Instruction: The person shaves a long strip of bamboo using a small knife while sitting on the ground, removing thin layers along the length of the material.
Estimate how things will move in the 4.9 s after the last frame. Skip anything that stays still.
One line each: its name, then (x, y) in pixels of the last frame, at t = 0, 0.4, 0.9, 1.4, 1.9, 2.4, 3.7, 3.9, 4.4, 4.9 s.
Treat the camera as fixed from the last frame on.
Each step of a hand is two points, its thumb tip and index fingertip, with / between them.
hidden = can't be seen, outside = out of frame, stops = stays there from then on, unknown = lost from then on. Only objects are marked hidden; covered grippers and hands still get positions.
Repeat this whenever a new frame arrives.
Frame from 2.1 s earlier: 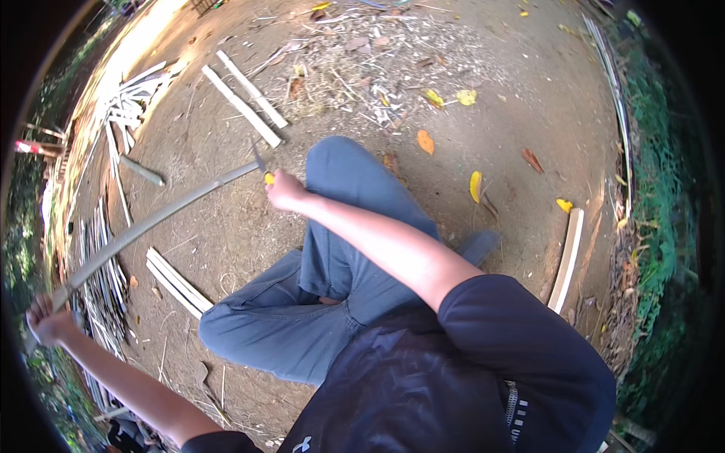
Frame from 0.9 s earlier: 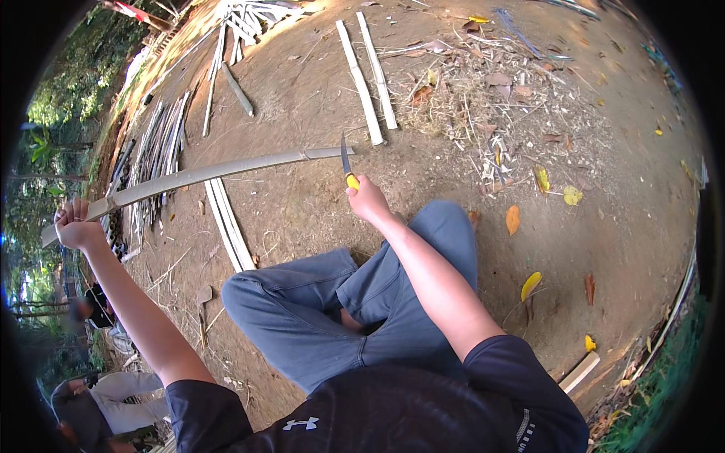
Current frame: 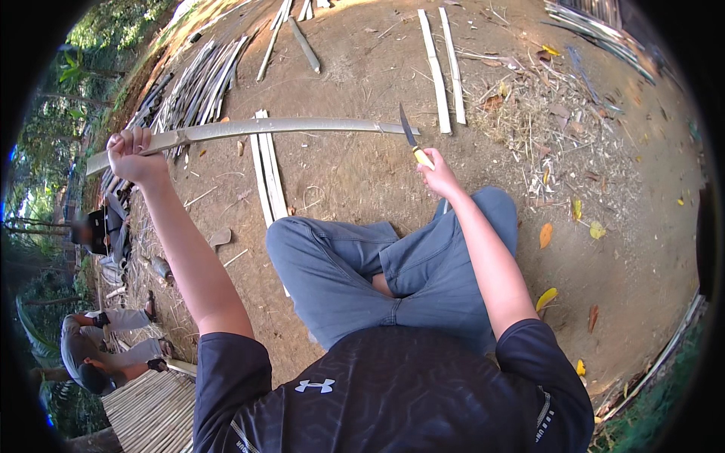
long bamboo strip: (244, 127) (232, 147) (242, 157) (235, 156) (231, 160) (234, 161) (249, 157) (249, 154) (251, 143) (255, 146)
small yellow-handled knife: (415, 147) (402, 139) (351, 161) (336, 158) (320, 159) (315, 162) (352, 150) (360, 149) (389, 143) (382, 155)
left hand: (120, 140)/(120, 144) (150, 155)/(159, 154) (156, 171)/(166, 175) (158, 167)/(168, 172) (160, 167)/(169, 172) (157, 171)/(170, 177) (160, 171)/(168, 178) (156, 168)/(165, 173) (156, 159)/(166, 166) (155, 158)/(165, 165)
right hand: (418, 164)/(422, 153) (404, 159)/(408, 150) (356, 166)/(362, 176) (339, 169)/(347, 174) (321, 168)/(332, 171) (318, 172)/(329, 174) (354, 163)/(363, 167) (370, 156)/(379, 159) (381, 156)/(389, 158) (384, 157)/(393, 161)

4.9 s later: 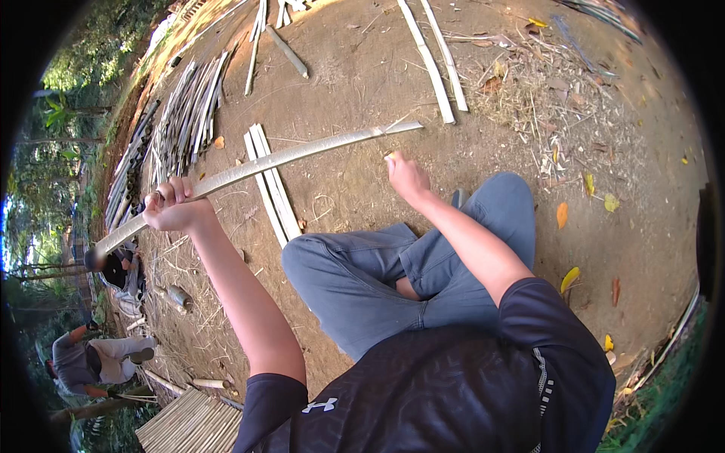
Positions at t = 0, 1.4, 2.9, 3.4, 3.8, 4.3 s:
long bamboo strip: (254, 168) (208, 155) (212, 153) (205, 165) (197, 174) (205, 166)
small yellow-handled knife: (387, 154) (403, 176) (385, 167) (394, 176) (382, 170) (397, 167)
left hand: (149, 199)/(162, 204) (242, 135)/(230, 124) (278, 134)/(287, 151) (270, 143)/(278, 159) (262, 152)/(273, 165) (285, 160)/(295, 174)
right hand: (390, 156)/(399, 159) (411, 197)/(412, 193) (398, 180)/(409, 176) (393, 185)/(405, 181) (389, 186)/(403, 179) (404, 180)/(409, 181)

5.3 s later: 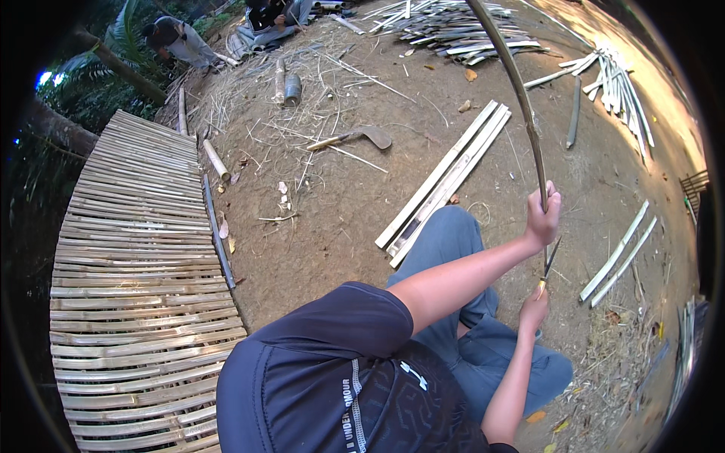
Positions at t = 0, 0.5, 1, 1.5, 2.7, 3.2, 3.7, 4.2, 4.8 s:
long bamboo strip: (524, 102) (532, 100) (536, 92) (524, 98) (508, 134) (506, 140) (504, 140) stops
small yellow-handled knife: (545, 276) (544, 278) (548, 278) (552, 282) (543, 271) (540, 273) (539, 273) (540, 270) (535, 263)
left hand: (557, 193)/(548, 206) (558, 195)/(549, 208) (561, 193)/(554, 206) (556, 190)/(547, 204) (547, 182)/(539, 193) (542, 179)/(535, 189) (541, 181)/(533, 190) (539, 181)/(532, 187) (535, 179)/(528, 188)
right hand: (542, 288)/(543, 286) (542, 288)/(544, 288) (541, 288)/(550, 287) (541, 287)/(550, 285) (537, 281)/(542, 282) (532, 284)/(536, 287) (531, 282)/(532, 286) (534, 281)/(536, 283) (532, 276)/(532, 278)

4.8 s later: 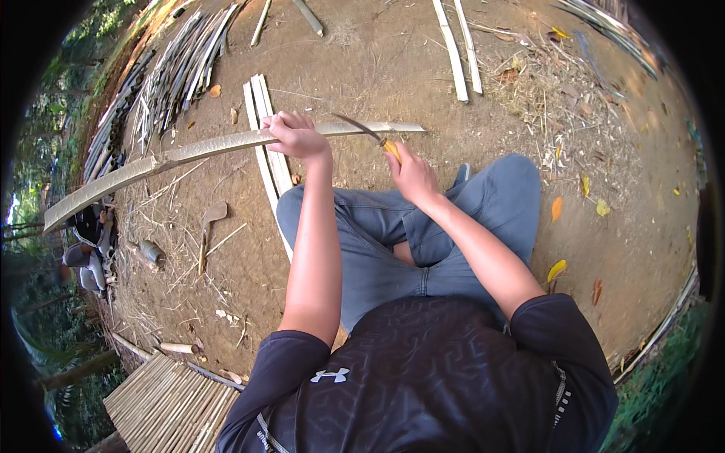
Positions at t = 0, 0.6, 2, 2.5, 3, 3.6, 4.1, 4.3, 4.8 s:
long bamboo strip: (221, 144) (224, 131) (266, 62) (304, 32) (293, 35) (262, 37) (252, 50) (255, 48) (234, 67)
small yellow-handled knife: (381, 142) (403, 139) (413, 118) (414, 126) (435, 105) (422, 118) (413, 116) (413, 129) (424, 131)
left hand: (276, 116)/(280, 129) (280, 106)/(284, 120) (299, 60)/(309, 77) (333, 37)/(340, 58) (330, 42)/(334, 63) (321, 48)/(327, 64) (309, 54)/(315, 71) (311, 54)/(317, 69) (296, 64)/(303, 80)
right hand: (390, 153)/(396, 151) (405, 147)/(412, 157) (419, 125)/(426, 126) (416, 129)/(426, 131) (425, 121)/(432, 121) (416, 134)/(422, 138) (415, 135)/(426, 137) (416, 141)/(428, 144) (423, 142)/(420, 154)

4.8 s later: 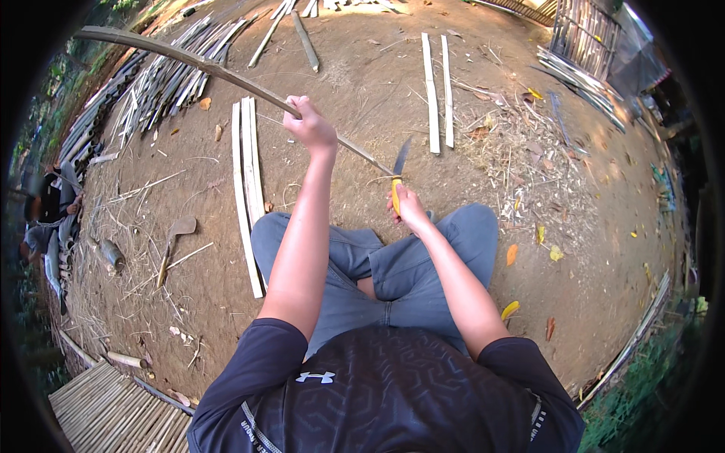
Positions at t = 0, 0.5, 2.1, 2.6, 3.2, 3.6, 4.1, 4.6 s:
long bamboo strip: (247, 85) (254, 92) (234, 117) (225, 130) (231, 126) (225, 130) (224, 130) (228, 120)
small yellow-handled knife: (397, 177) (383, 175) (380, 175) (370, 178) (373, 176) (376, 180) (390, 167) (379, 183)
left hand: (301, 96)/(304, 113) (308, 103)/(311, 119) (291, 114)/(293, 129) (274, 121)/(281, 136) (290, 123)/(294, 139) (280, 125)/(285, 139) (288, 124)/(290, 139) (293, 119)/(295, 133)
right hand: (395, 187)/(390, 197) (386, 184)/(392, 188) (384, 191)/(395, 190) (375, 186)/(383, 190) (375, 184)/(381, 189) (379, 186)/(386, 193) (395, 174)/(396, 185) (385, 190)/(391, 195)

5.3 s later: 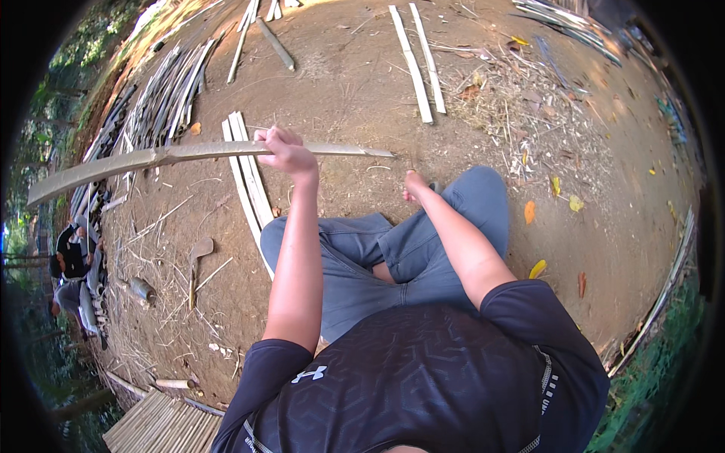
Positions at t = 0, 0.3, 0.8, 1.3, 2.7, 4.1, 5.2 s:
long bamboo strip: (213, 149) (212, 159) (211, 149) (206, 146) (203, 173) (203, 179) (218, 137)
small yellow-handled knife: (407, 177) (393, 179) (393, 179) (393, 179) (405, 173) (354, 167) (393, 159)
left hand: (271, 128)/(276, 144) (262, 137)/(265, 151) (263, 130)/(267, 146) (258, 129)/(265, 142) (258, 145)/(263, 157) (257, 149)/(265, 162) (275, 130)/(284, 141)
right hand: (407, 168)/(403, 181) (404, 208)/(398, 194) (516, 174)/(521, 173) (447, 181)/(454, 170) (397, 170)/(400, 176) (366, 170)/(374, 179) (390, 168)/(396, 174)

